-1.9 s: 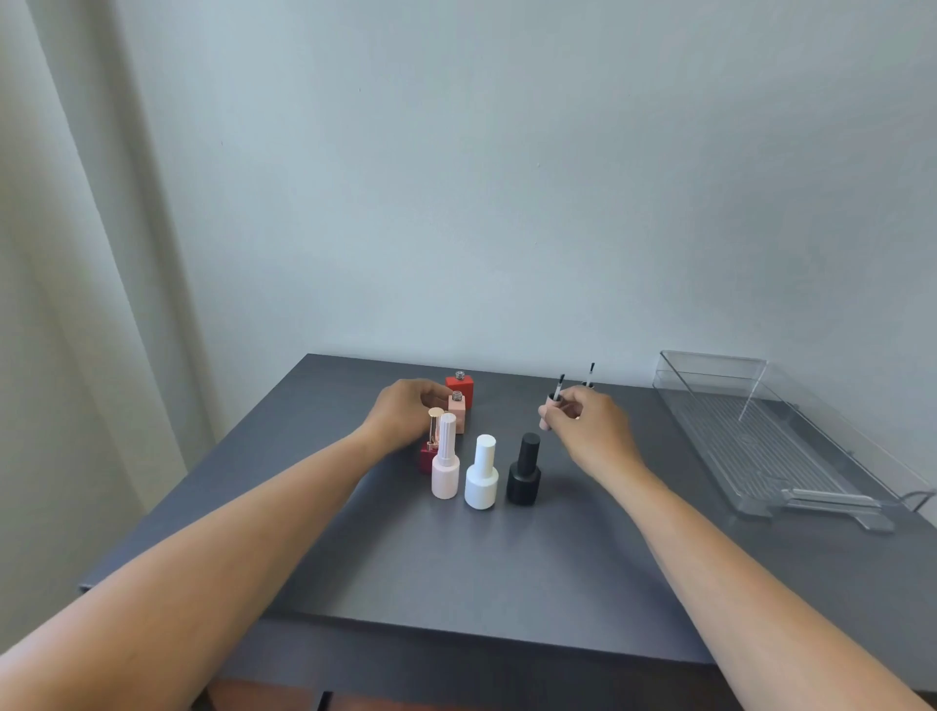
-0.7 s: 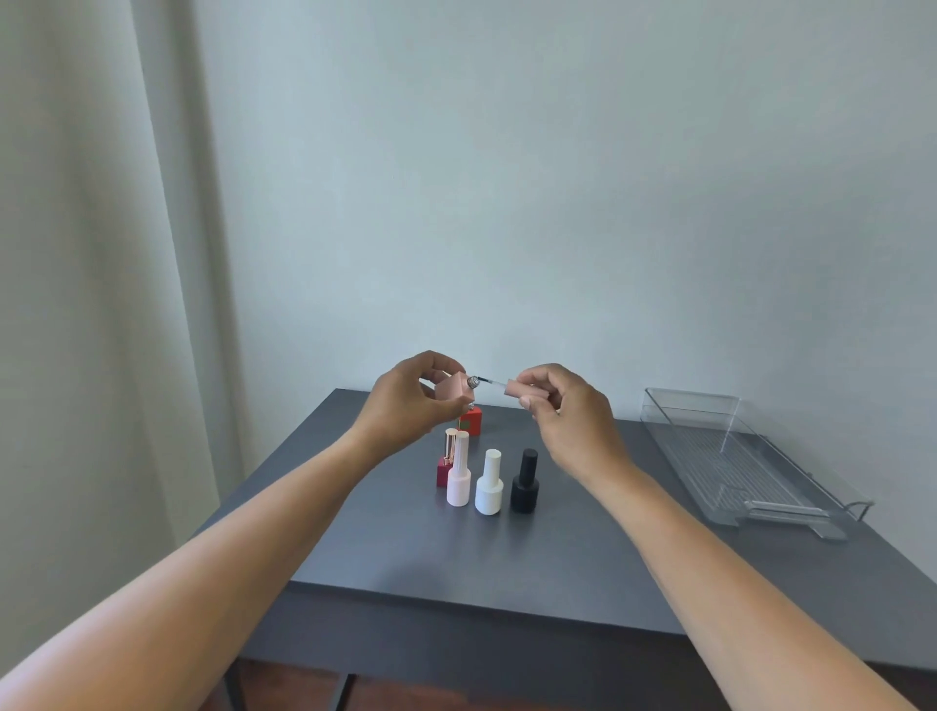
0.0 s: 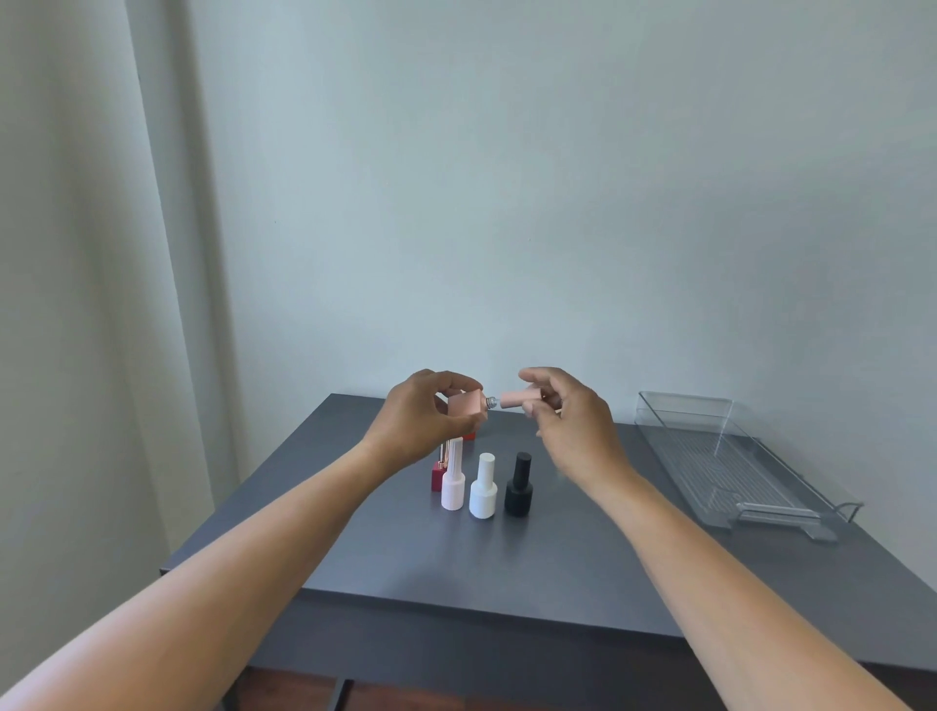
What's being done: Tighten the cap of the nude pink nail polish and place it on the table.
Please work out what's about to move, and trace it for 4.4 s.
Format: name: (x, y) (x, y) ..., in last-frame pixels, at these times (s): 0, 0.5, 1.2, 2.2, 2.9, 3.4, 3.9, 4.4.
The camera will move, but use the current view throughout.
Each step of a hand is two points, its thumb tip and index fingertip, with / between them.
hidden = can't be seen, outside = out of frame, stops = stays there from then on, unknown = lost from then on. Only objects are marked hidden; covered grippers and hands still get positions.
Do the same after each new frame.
nude pink nail polish bottle: (467, 405) (478, 412) (475, 418) (479, 424) (481, 426) (484, 428) (453, 402) (410, 462)
nude pink brush cap: (520, 399) (518, 408) (515, 415) (516, 422) (521, 425) (521, 431) (469, 380) (411, 431)
left hand: (479, 420)/(484, 391) (493, 431)/(498, 398) (491, 436)/(494, 405) (490, 442)/(497, 411) (492, 442)/(498, 403) (484, 425)/(488, 412) (464, 418)/(451, 402) (414, 469)/(412, 454)
right hand: (534, 400)/(520, 375) (528, 382)/(537, 417) (529, 413)/(528, 412) (529, 410)/(533, 429) (522, 430)/(516, 414) (526, 424)/(521, 442) (524, 398)/(527, 381) (583, 426)/(583, 421)

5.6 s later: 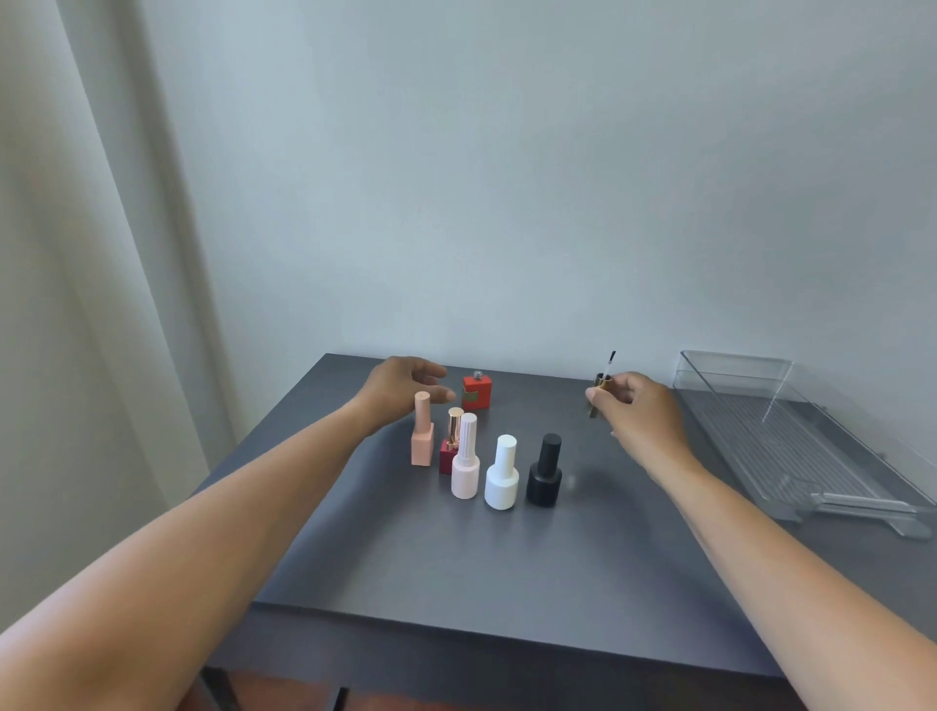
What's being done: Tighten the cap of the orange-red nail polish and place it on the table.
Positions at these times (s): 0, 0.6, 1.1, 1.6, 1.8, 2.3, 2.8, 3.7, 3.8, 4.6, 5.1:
orange-red nail polish bottle: (476, 391) (475, 391) (442, 338) (454, 357) (459, 370) (474, 385) (484, 396) (489, 403) (491, 405) (490, 418) (490, 420)
gold brush cap: (597, 394) (561, 387) (580, 356) (555, 358) (555, 371) (561, 373) (545, 379) (544, 395) (546, 397) (546, 407) (538, 419)
left hand: (453, 398)/(445, 378) (470, 397)/(463, 388) (435, 343)/(430, 329) (446, 370)/(444, 347) (451, 382)/(449, 357) (486, 394)/(486, 370) (507, 401)/(509, 378) (509, 409)/(507, 393) (510, 413)/(514, 398) (509, 423)/(515, 405) (488, 419)/(504, 402)
right hand: (590, 390)/(594, 394) (558, 379)/(561, 383) (574, 356)/(560, 348) (550, 356)/(545, 346) (548, 368)/(543, 358) (562, 373)/(546, 351) (572, 375)/(562, 351) (566, 386)/(569, 390) (570, 373)/(579, 406) (548, 413)/(544, 399) (539, 427)/(531, 397)

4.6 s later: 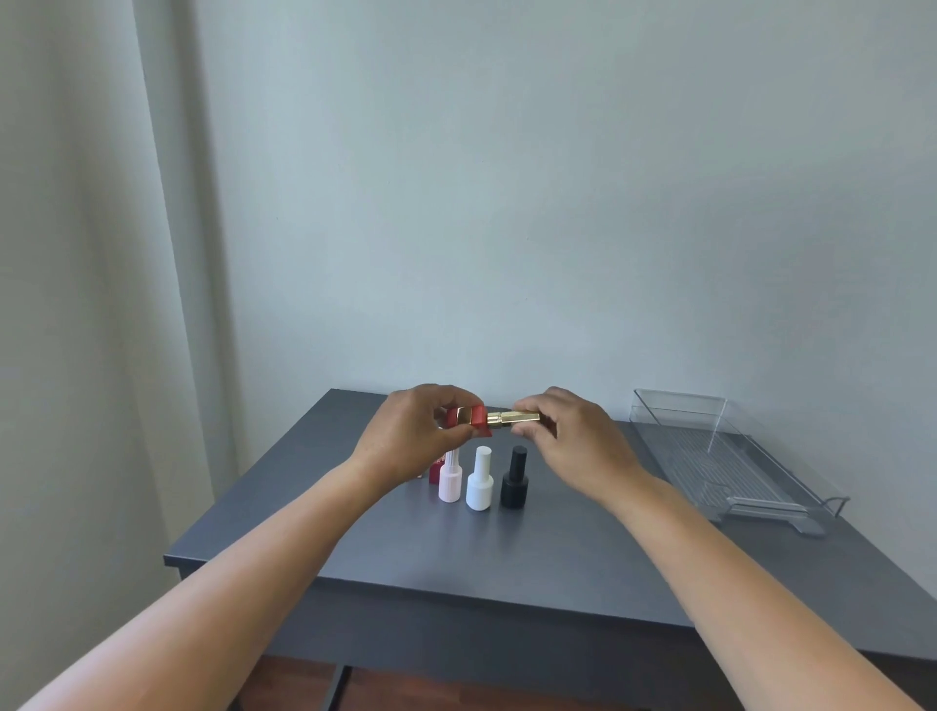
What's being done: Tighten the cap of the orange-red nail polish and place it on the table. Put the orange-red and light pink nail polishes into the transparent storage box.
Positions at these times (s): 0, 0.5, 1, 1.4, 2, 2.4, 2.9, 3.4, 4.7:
orange-red nail polish bottle: (468, 421) (470, 426) (478, 425) (476, 429) (421, 447) (409, 489) (412, 491) (411, 481) (695, 402)
gold brush cap: (512, 418) (506, 428) (507, 426) (505, 431) (449, 425) (416, 452) (414, 451) (413, 444) (698, 376)
light pink nail polish bottle: (449, 475) (449, 475) (449, 475) (449, 475) (449, 475) (450, 471) (450, 470) (455, 441) (736, 389)
left hand: (483, 427)/(488, 414) (468, 428)/(481, 415) (476, 424)/(478, 408) (481, 437)/(473, 425) (422, 458)/(426, 445) (409, 496)/(406, 477) (418, 484)/(412, 456) (416, 441)/(413, 437) (691, 376)/(694, 372)
right hand: (514, 423)/(511, 413) (507, 434)/(502, 412) (511, 422)/(508, 422) (511, 426)/(504, 437) (465, 430)/(471, 403) (446, 436)/(452, 431) (448, 436)/(452, 443) (462, 402)/(464, 408) (748, 367)/(741, 375)

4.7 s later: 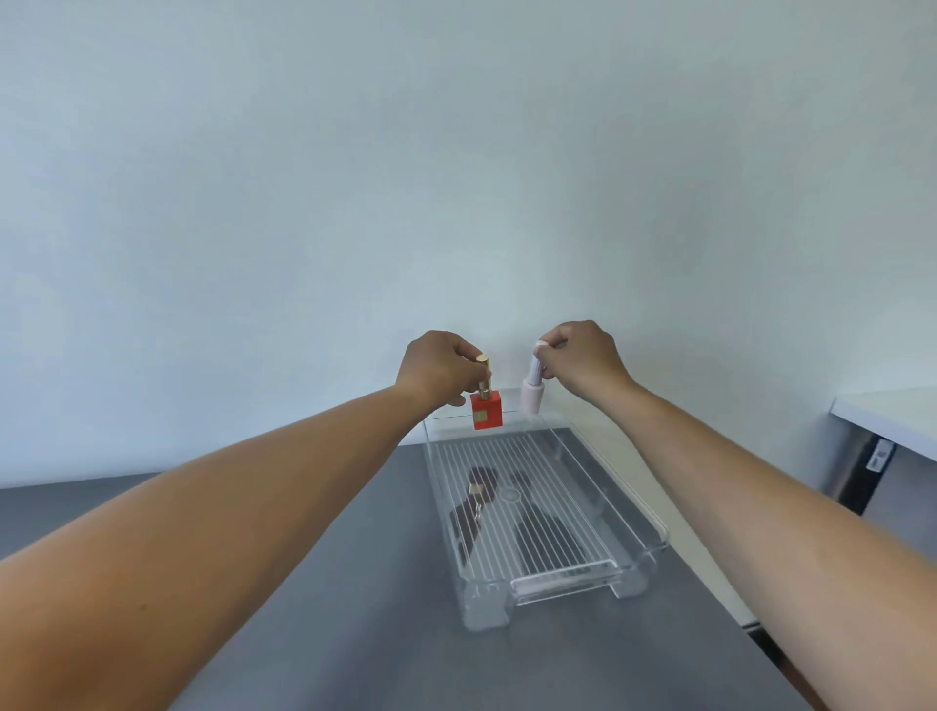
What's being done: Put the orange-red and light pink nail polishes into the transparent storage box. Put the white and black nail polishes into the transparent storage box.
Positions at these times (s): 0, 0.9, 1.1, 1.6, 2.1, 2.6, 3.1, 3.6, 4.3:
light pink nail polish bottle: (533, 384) (524, 407) (516, 413) stops
white nail polish bottle: outside outside outside outside outside outside (90, 626) (366, 414) (438, 407)
black nail polish bottle: (120, 683) (120, 683) (120, 683) (120, 683) (120, 683) (107, 682) (205, 584) (446, 393) (469, 405)
left hand: (478, 375)/(481, 368) (494, 380)/(490, 362) (480, 364)/(476, 351) (288, 369)/(292, 372) outside outside (64, 605)/(66, 593) (363, 387)/(358, 378) (445, 392)/(440, 386)
right hand: (546, 350)/(540, 362) (527, 376)/(535, 364) (540, 367)/(547, 350) (409, 395)/(398, 405) (88, 566)/(111, 564) (63, 667)/(68, 654) (200, 558)/(191, 546) (451, 368)/(446, 364) (472, 387)/(469, 384)

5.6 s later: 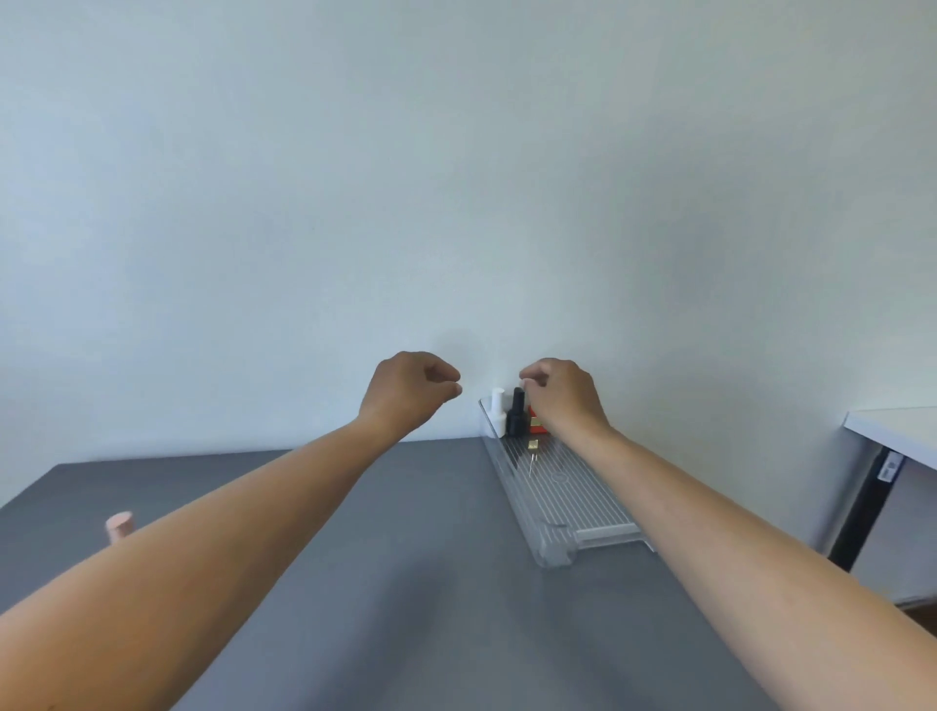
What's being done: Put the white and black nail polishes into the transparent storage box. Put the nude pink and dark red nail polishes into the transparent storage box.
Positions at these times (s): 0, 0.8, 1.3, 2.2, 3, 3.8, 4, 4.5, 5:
nude pink nail polish bottle: (67, 632) (67, 632) (105, 600) (217, 576) (530, 443) (549, 427) stops
nude pink brush cap: (120, 528) (120, 528) (118, 538) (227, 513) (532, 403) (549, 400) stops
dark red nail polish bottle: (190, 587) (190, 587) (179, 576) (320, 515) (593, 418) (573, 422) stops
left hand: (454, 385)/(453, 378) (116, 503)/(124, 490) (117, 539)/(116, 517) (235, 504)/(234, 498) (535, 401)/(527, 401) (554, 398)/(542, 402) (559, 402)/(547, 402) (557, 399)/(547, 394) (560, 397)/(549, 387)
right hand: (531, 381)/(520, 378) (273, 496)/(257, 507) (152, 557)/(178, 531) (315, 480)/(320, 485) (599, 389)/(598, 395) (571, 405)/(575, 402) (573, 407)/(572, 404) (568, 400)/(572, 403) (568, 400)/(573, 396)

